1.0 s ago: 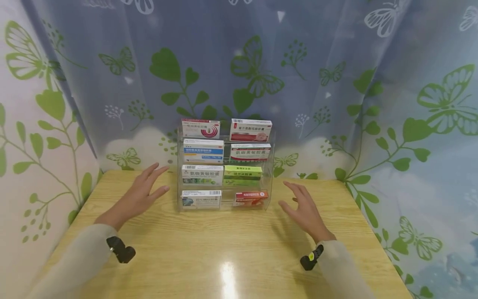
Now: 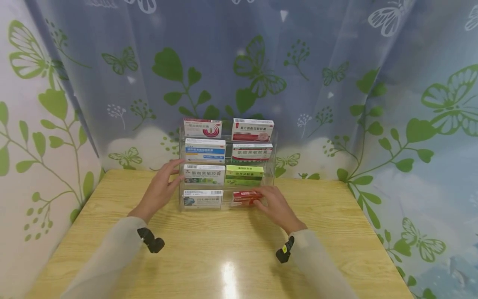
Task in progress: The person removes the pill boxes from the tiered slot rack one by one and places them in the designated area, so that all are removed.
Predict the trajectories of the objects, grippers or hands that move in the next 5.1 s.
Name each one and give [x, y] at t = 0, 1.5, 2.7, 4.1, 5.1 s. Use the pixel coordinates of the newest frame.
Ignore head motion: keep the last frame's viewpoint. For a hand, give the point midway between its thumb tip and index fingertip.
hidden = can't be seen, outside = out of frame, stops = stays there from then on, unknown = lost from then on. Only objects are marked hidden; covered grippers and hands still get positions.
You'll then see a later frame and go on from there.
small red pill box: [249, 198] [227, 210] [212, 230] stops
white pill box with blue head picture: [202, 199] [202, 199] [202, 199] [207, 195] [250, 211]
right hand: [251, 193] [241, 199] [228, 213] [223, 186] [266, 198]

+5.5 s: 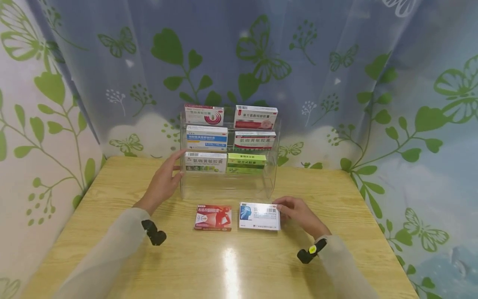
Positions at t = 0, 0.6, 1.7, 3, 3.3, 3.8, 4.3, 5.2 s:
lime green pill box: [246, 164] [246, 164] [246, 164] [251, 153] [268, 160] [297, 201] [297, 220] [293, 220]
right hand: [273, 202] [265, 205] [264, 159] [266, 148] [282, 153] [307, 187] [303, 204] [296, 205]

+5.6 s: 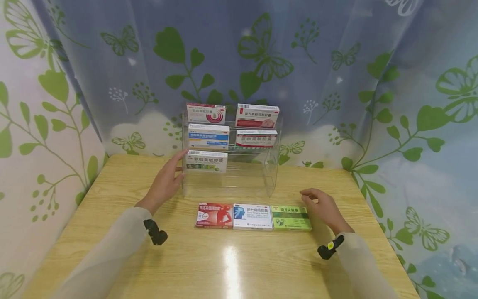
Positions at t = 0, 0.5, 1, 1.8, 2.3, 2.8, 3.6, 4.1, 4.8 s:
white pill box with green band: [206, 161] [206, 161] [206, 161] [209, 161] [226, 158] [237, 190] [228, 232] [221, 242] [215, 244]
right hand: [298, 191] [267, 168] [237, 158] [225, 155] [245, 153] [254, 180] [245, 216] [239, 225] [233, 228]

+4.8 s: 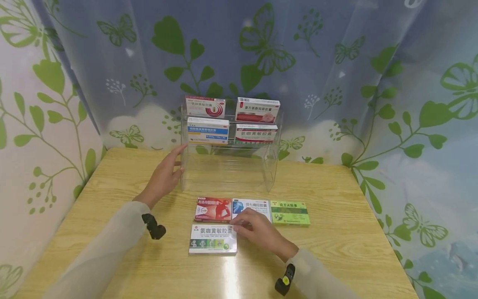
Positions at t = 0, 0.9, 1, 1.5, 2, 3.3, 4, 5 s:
white pill box with magenta and green trim: [256, 134] [256, 134] [256, 134] [256, 134] [256, 134] [256, 134] [248, 136] [266, 163]
right hand: [232, 224] [226, 242] [226, 242] [226, 241] [229, 229] [258, 130] [259, 130] [279, 157]

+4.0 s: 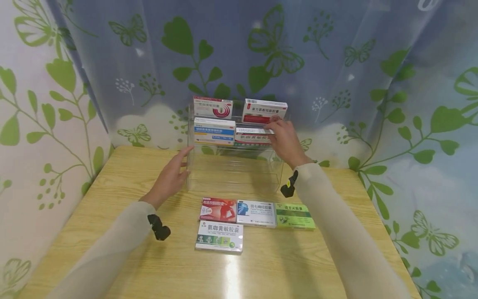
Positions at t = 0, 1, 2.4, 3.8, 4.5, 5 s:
white pill box with magenta and green trim: [255, 137] [272, 165] [266, 240] stops
white pill box with blue and orange stripes: [214, 131] [214, 131] [214, 131] [214, 131] [212, 132] [228, 118]
right hand: [265, 132] [285, 160] [275, 224] [241, 128] [228, 128] [246, 115]

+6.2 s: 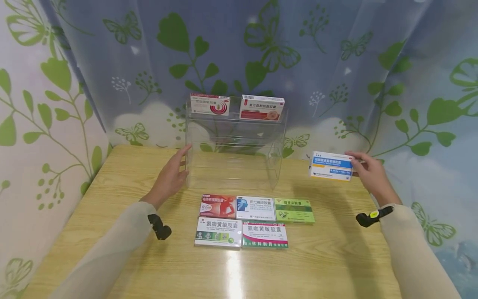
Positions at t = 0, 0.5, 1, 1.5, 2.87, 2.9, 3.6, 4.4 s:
white pill box with blue and orange stripes: [331, 166] [336, 199] [334, 209] [332, 211] [326, 211] stops
white pill box with dark red band: [262, 108] [262, 108] [262, 108] [262, 108] [262, 108] [262, 108] [259, 108] [281, 88]
right hand: [343, 155] [343, 185] [340, 195] [336, 197] [303, 114] [301, 112] [276, 104] [302, 87]

